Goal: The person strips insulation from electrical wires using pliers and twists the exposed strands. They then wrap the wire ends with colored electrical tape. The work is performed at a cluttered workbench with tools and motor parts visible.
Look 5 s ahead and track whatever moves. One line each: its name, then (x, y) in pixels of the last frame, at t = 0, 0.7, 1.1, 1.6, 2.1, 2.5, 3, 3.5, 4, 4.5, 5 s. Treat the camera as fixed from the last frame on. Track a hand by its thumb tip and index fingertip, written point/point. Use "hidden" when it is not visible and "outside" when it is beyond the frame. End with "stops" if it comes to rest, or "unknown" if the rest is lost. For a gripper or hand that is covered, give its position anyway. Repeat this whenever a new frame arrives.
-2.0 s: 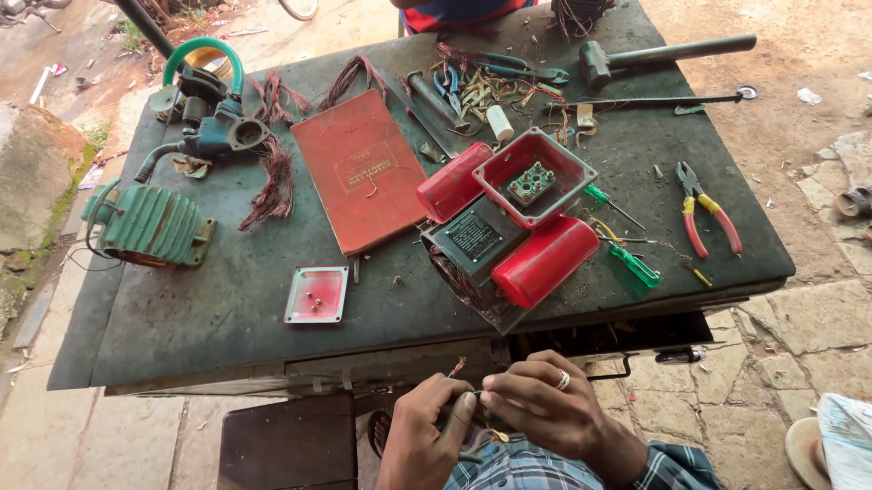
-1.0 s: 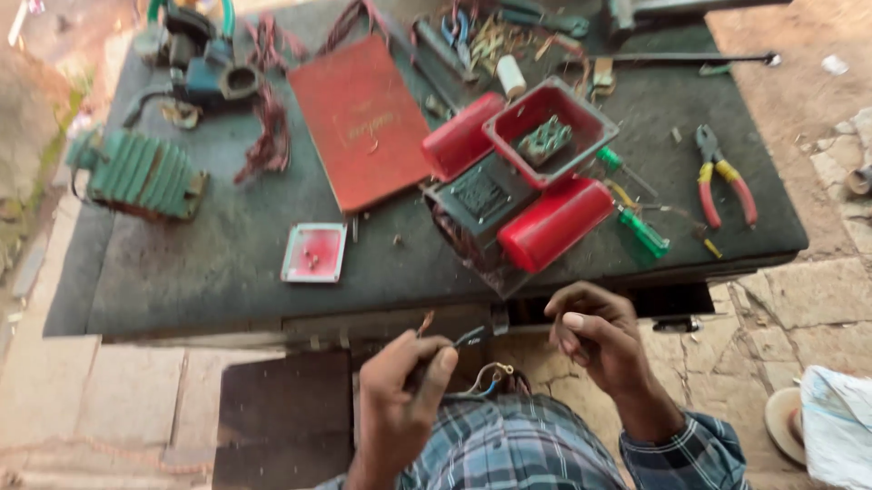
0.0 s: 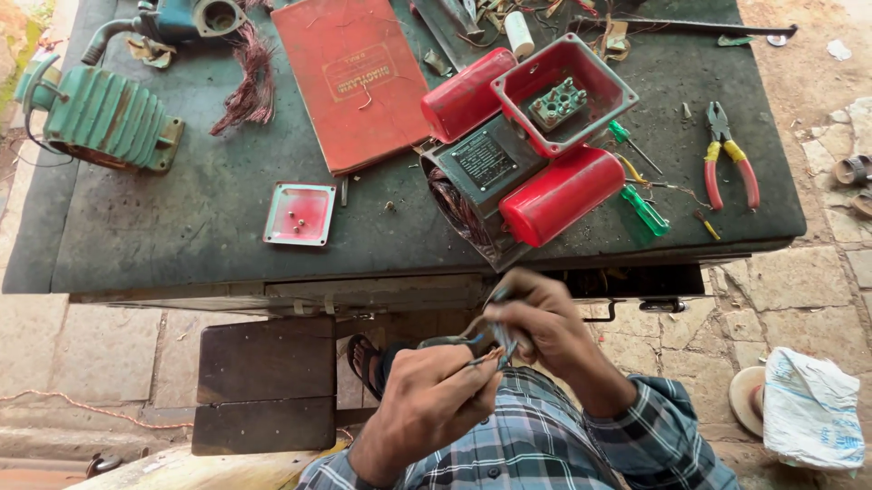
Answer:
short grey multi-core cable: (474, 346) (448, 343) (456, 332) (462, 334) (444, 343) (448, 329) (432, 296) (428, 340) (416, 305) (423, 322) (437, 342)
strip of dark electrical tape: (500, 331) (472, 339) (524, 336) (473, 333) (464, 338) (474, 313) (464, 327) (506, 360) (458, 321) (448, 331) (463, 361)
left hand: (496, 375)/(491, 367) (451, 346)/(463, 345) (473, 341)/(462, 340) (467, 354)/(457, 346) (443, 342)/(443, 342) (460, 335)/(463, 331) (448, 315)/(447, 308) (486, 394)/(498, 379) (434, 317)/(426, 306) (436, 339)/(434, 321) (447, 356)/(445, 341)
right hand: (497, 310)/(502, 311) (484, 343)/(483, 345) (486, 325)/(494, 315) (484, 331)/(474, 344) (469, 349)/(465, 331) (471, 336)/(472, 323) (460, 358)/(468, 352) (486, 337)/(500, 347) (480, 341)/(475, 371) (457, 365)/(455, 323) (463, 359)/(466, 343)

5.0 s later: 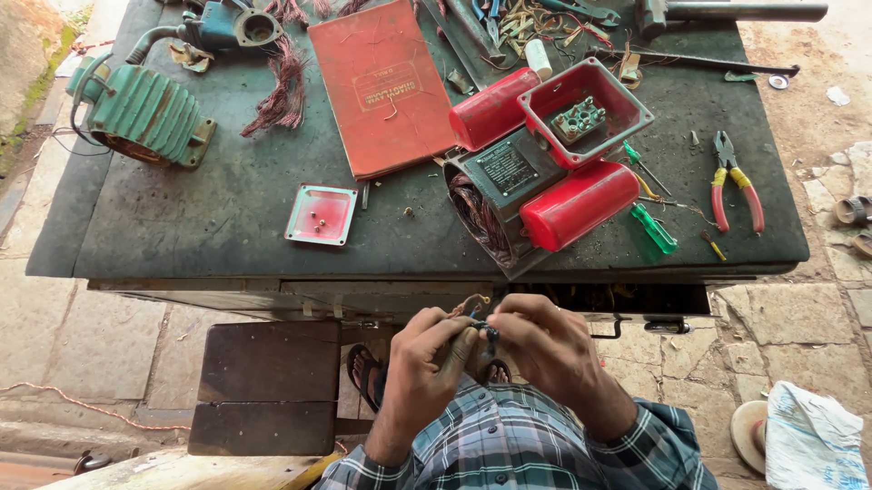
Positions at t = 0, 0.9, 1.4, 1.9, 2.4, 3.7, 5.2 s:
short grey multi-core cable: (465, 318) (458, 312) (466, 304) (483, 318) (461, 305) (440, 293) (437, 293)
strip of dark electrical tape: (490, 336) (482, 324) (483, 316) (503, 319) (495, 353) (471, 337) (460, 326)
left hand: (473, 333)/(471, 320) (469, 326)/(465, 314) (472, 313)/(470, 301) (488, 319)/(487, 320) (471, 317)/(465, 302) (455, 300)/(450, 290) (446, 297)/(437, 285)
right hand: (489, 336)/(494, 317) (505, 303)/(501, 335) (484, 335)/(485, 329) (509, 322)/(514, 319) (473, 375)/(489, 382) (475, 365)/(505, 369) (474, 355)/(473, 353)

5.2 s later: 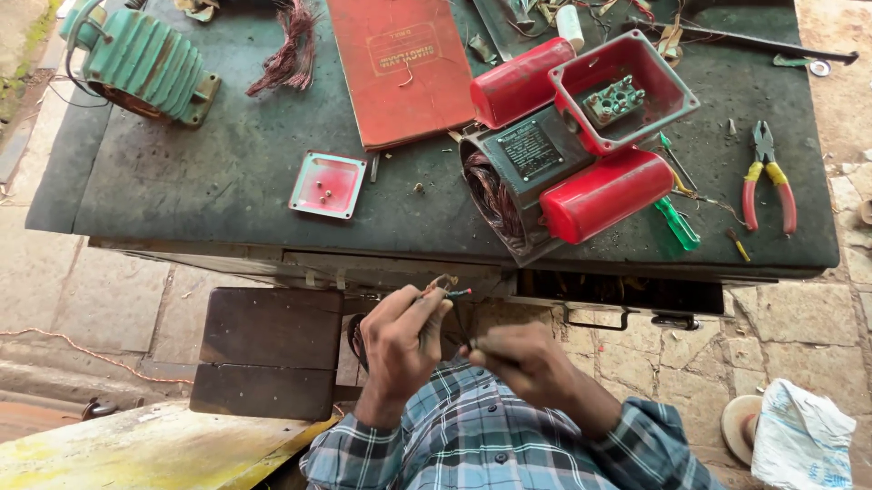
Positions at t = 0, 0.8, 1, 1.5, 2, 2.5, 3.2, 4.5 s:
short grey multi-core cable: (439, 293) (424, 303) (447, 311) (423, 299) (473, 324) (444, 308) (479, 369) (244, 347)
strip of dark electrical tape: (461, 327) (477, 303) (464, 305) (455, 307) (495, 319) (461, 324) (513, 328) hidden
left hand: (448, 298)/(439, 284) (416, 311)/(422, 292) (448, 325)/(448, 305) (431, 304)/(426, 287) (486, 345)/(484, 329) (447, 321)/(442, 306) (478, 391)/(482, 374) (254, 334)/(250, 323)
right hand: (473, 358)/(472, 356) (513, 348)/(523, 294) (485, 353)/(494, 292) (478, 329)/(475, 327) (494, 301)/(503, 297) (483, 345)/(491, 359) (536, 283)/(535, 288) (738, 351)/(732, 342)

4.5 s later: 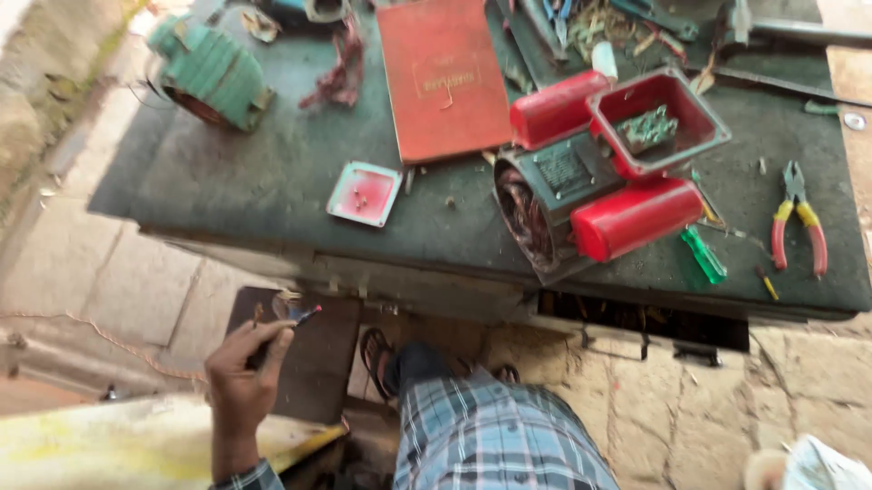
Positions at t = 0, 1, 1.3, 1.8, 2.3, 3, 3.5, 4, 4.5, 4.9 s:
short grey multi-core cable: (283, 321) (409, 325) (479, 319) (505, 330) (508, 328) (509, 329) (518, 345) (512, 351) stops
left hand: (293, 310)/(291, 300) (398, 323)/(398, 313) (470, 324)/(472, 313) (507, 343)/(510, 326) (512, 338)/(512, 320) (513, 339)/(499, 343) (516, 364)/(510, 365) (514, 344)/(507, 345) (522, 347)/(524, 332) (529, 354)/(530, 336)
right hand: (759, 369)/(754, 360) (847, 413)/(865, 396) (681, 362)/(692, 338) (568, 359)/(567, 324) (532, 351)/(538, 333) (528, 354)/(530, 340) (534, 357)/(535, 353) (536, 366)/(543, 356) (548, 351)/(548, 348) (566, 331)/(554, 361)

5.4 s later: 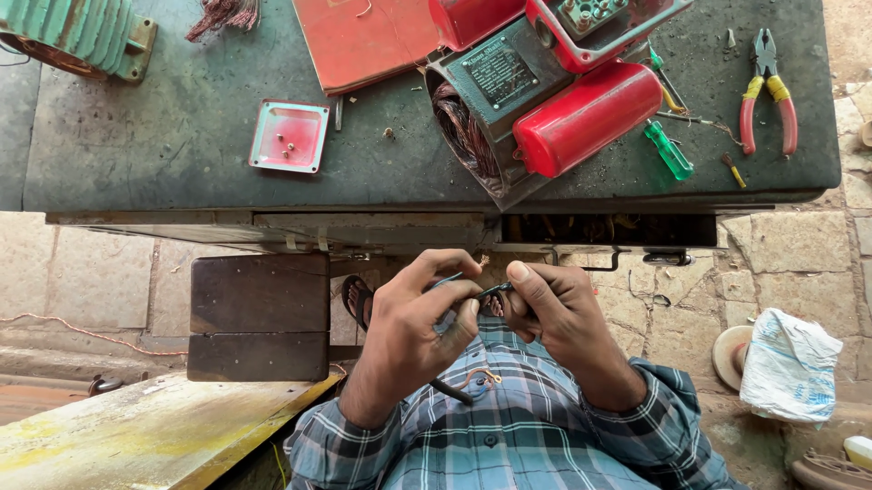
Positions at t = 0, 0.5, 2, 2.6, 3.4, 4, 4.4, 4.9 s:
short grey multi-core cable: (466, 302) (479, 309) (453, 359) (464, 343) (469, 339) (451, 309) (465, 319) (456, 290)
left hand: (476, 305)/(479, 289) (481, 315)/(477, 301) (452, 350)/(460, 340) (466, 354)/(453, 338) (451, 332)/(461, 328) (444, 314)/(445, 305) (459, 330)/(450, 313) (460, 386)/(481, 362)
right hand: (522, 268)/(524, 316) (514, 292)/(517, 333) (498, 375)/(502, 361) (485, 357)/(488, 353) (491, 357)/(489, 338) (474, 343)/(468, 316) (488, 315)/(482, 313) (506, 274)/(489, 275)

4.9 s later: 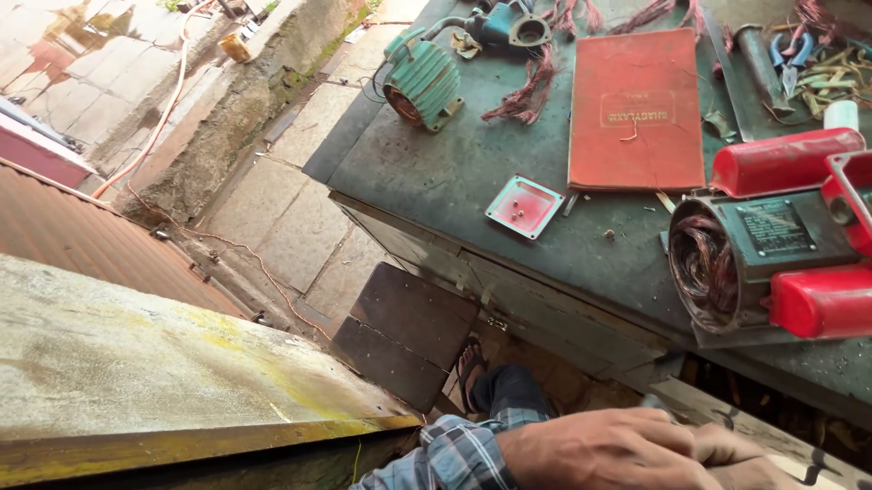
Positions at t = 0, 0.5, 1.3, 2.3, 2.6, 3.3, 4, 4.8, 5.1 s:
short grey multi-core cable: (654, 406) (683, 396) (665, 354) (664, 390) (663, 396) (666, 404) (686, 418) (667, 412) (678, 416)
left hand: outside/(694, 484) (669, 389)/(674, 362) (688, 395)/(700, 387) (665, 388)/(670, 383) (675, 402)/(662, 388) (680, 416)/(678, 405) (682, 416)/(681, 400) (699, 462)/(716, 424) (679, 416)/(686, 393)
right hand: (701, 420)/(675, 411) (717, 388)/(688, 385) (704, 370)/(691, 371) (687, 407)/(699, 404) (702, 385)/(715, 383) (735, 394)/(712, 360) (721, 403)/(725, 397) (719, 398)/(708, 402) (774, 416)/(752, 386)

